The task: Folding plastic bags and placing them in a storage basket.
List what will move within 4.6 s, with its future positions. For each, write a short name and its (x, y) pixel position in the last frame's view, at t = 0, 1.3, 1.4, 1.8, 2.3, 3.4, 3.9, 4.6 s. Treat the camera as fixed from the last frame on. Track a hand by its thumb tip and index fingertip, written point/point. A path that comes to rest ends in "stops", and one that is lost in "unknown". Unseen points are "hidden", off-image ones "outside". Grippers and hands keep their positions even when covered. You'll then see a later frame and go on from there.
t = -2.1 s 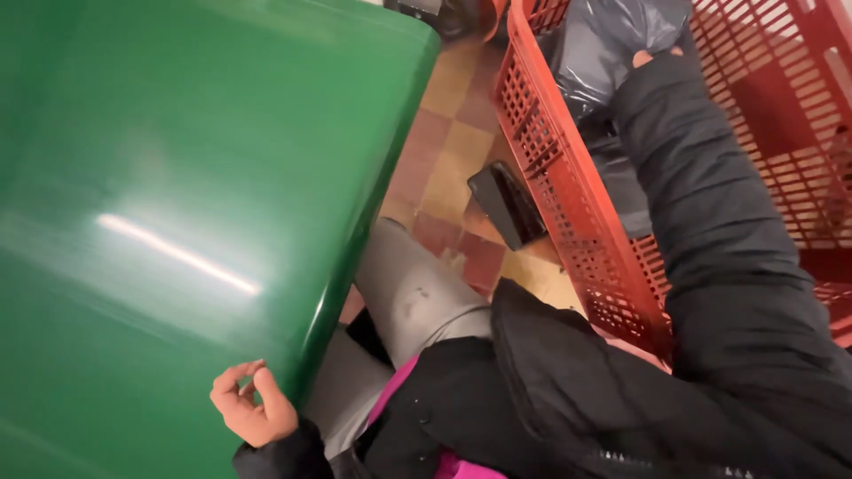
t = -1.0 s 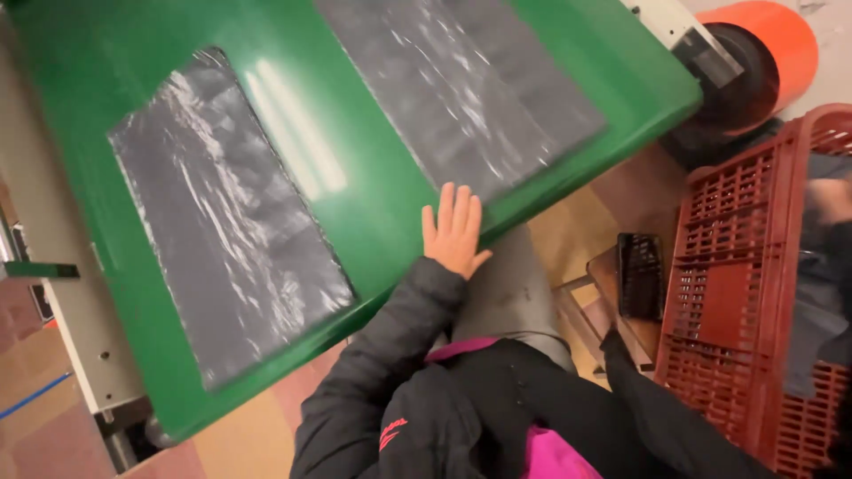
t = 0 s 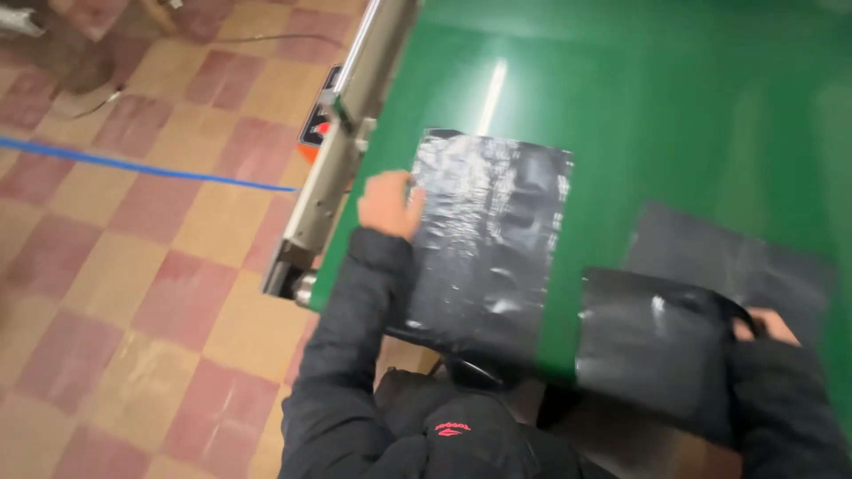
dark grey plastic bag: (699, 326) (679, 345) (683, 333) (701, 303) (688, 287) (705, 292) (688, 314) (663, 313)
dark grey plastic bag: (482, 250) (511, 256) stops
left hand: (421, 193)/(408, 177) (415, 234)/(398, 199) (494, 267)/(484, 223) (640, 238)/(635, 225) (629, 211)/(612, 199) (621, 240)/(620, 231) (622, 342)/(622, 334) (597, 299)/(574, 284)
right hand: (737, 319)/(749, 316) (736, 335)/(743, 329) (753, 334)/(759, 324) (799, 255)/(805, 246) (759, 226)/(768, 215) (766, 349)/(764, 340) (629, 357)/(630, 327) (652, 377)/(654, 379)

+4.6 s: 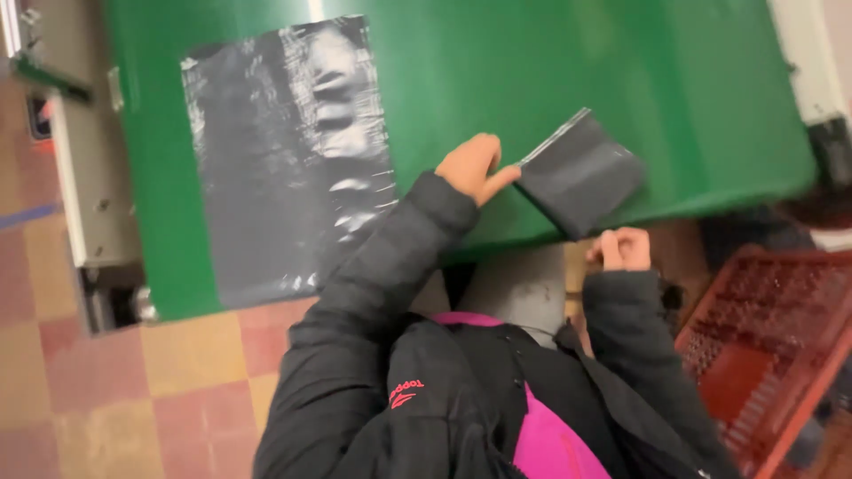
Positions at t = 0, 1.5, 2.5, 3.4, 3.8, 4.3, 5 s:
dark grey plastic bag: (582, 174) (582, 174) (582, 174) (582, 174) (582, 174) (628, 182) (587, 190)
dark grey plastic bag: (290, 162) (351, 109) (350, 147) (380, 172) (403, 146) (654, 178) (609, 195)
left hand: (518, 174)/(493, 166) (265, 102)/(264, 102) (231, 111)/(294, 113) (350, 187)/(354, 196) (373, 128)/(355, 128) (610, 143)/(609, 132) (599, 181)/(592, 164)
right hand: (603, 234)/(607, 235) (440, 72)/(428, 82) (409, 95)/(397, 86) (380, 227)/(364, 222) (423, 174)/(416, 163) (667, 195)/(727, 183) (645, 205)/(693, 180)

